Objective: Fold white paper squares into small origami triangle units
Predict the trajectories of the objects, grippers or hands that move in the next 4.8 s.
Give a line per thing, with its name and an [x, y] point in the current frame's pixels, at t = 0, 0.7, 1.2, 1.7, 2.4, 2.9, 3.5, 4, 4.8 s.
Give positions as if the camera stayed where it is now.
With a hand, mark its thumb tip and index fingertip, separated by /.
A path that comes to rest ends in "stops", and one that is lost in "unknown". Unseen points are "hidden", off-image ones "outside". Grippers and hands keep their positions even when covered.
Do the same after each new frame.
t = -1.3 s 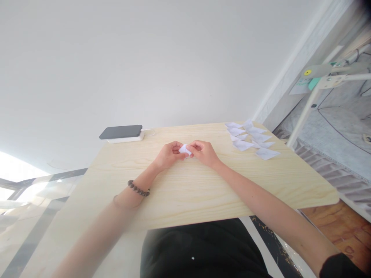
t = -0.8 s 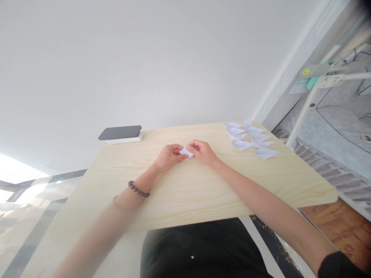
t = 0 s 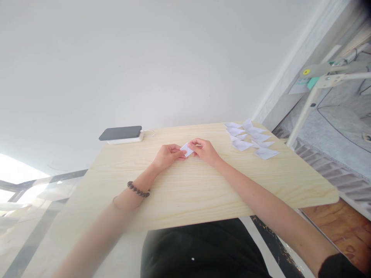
right hand: [189, 146]/[189, 147] [189, 148]/[189, 153] [189, 149]/[189, 154] [188, 150]/[190, 156] [188, 152]/[188, 155] [187, 154]/[188, 157] [189, 150]/[190, 156] [190, 149]/[191, 154] [190, 147]/[192, 153]

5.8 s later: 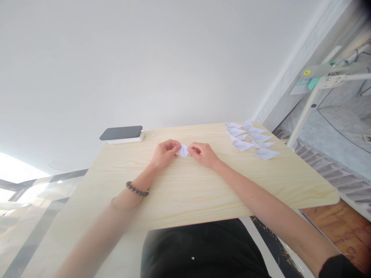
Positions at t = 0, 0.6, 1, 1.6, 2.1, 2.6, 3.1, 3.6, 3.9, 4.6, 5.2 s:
left hand: [182, 147]/[182, 147] [183, 150]/[184, 149] [186, 156]/[185, 152] [182, 149]/[183, 150] [183, 149]/[184, 151] [183, 148]/[185, 149] [185, 152]/[185, 151] [182, 147]/[184, 148] [185, 150]/[186, 151] [179, 142]/[180, 143] [183, 153]/[187, 150]
right hand: [189, 150]/[190, 154] [190, 149]/[190, 153] [191, 149]/[193, 153] [189, 151]/[189, 154] [186, 157]/[191, 160] [186, 154]/[190, 159] [190, 148]/[191, 156] [189, 151]/[188, 152] [189, 151]/[188, 153] [194, 142]/[192, 144] [191, 147]/[188, 147]

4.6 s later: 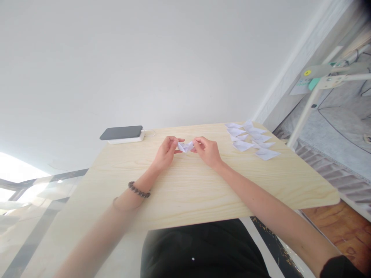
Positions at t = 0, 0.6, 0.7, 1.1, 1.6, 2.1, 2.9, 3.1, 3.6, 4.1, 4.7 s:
white folded origami paper: [185, 147] [185, 149] [185, 150] [185, 153] [185, 153] [185, 154] [185, 153] [185, 153] [185, 149] [185, 145] [186, 151]
left hand: [179, 142]/[180, 143] [183, 153]/[187, 150] [183, 153]/[186, 151] [183, 153]/[185, 154] [183, 154]/[184, 154] [184, 153]/[184, 152] [184, 152]/[184, 151] [184, 152]/[184, 151] [184, 154]/[183, 150] [182, 150]/[178, 149] [185, 157]/[184, 154]
right hand: [195, 142]/[192, 144] [192, 147]/[188, 147] [192, 148]/[188, 149] [190, 151]/[185, 148] [189, 154]/[186, 152] [190, 153]/[187, 152] [191, 155]/[187, 152] [190, 155]/[187, 153] [193, 149]/[192, 149] [193, 149]/[194, 147] [190, 155]/[188, 154]

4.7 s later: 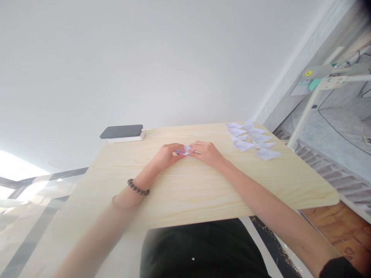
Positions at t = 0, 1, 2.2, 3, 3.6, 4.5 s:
left hand: [186, 156]/[185, 153] [186, 152]/[184, 147] [185, 151]/[186, 150] [183, 147]/[183, 147] [181, 146]/[182, 147] [185, 150]/[183, 149]
right hand: [190, 154]/[189, 153] [190, 150]/[193, 145] [191, 150]/[188, 151] [193, 148]/[189, 148] [193, 145]/[190, 147] [189, 151]/[188, 150]

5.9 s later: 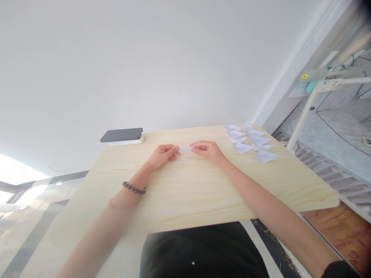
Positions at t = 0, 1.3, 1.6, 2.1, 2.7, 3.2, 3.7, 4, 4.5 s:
left hand: [178, 148]/[180, 153] [181, 153]/[182, 151] [179, 153]/[181, 149] [177, 149]/[180, 147] [182, 154]/[181, 150] stops

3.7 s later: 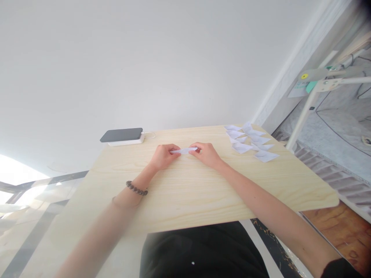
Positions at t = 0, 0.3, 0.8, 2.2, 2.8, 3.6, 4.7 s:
left hand: [180, 154]/[181, 153] [180, 152]/[180, 148] [180, 153]/[182, 149] [185, 159]/[185, 157] [185, 159]/[185, 157] [186, 158]/[184, 157] [178, 156]/[180, 157]
right hand: [192, 152]/[189, 150] [193, 151]/[189, 148] [194, 154]/[191, 154] [189, 159]/[188, 157] [188, 159]/[188, 157] [192, 157]/[190, 155] [189, 156]/[191, 152]

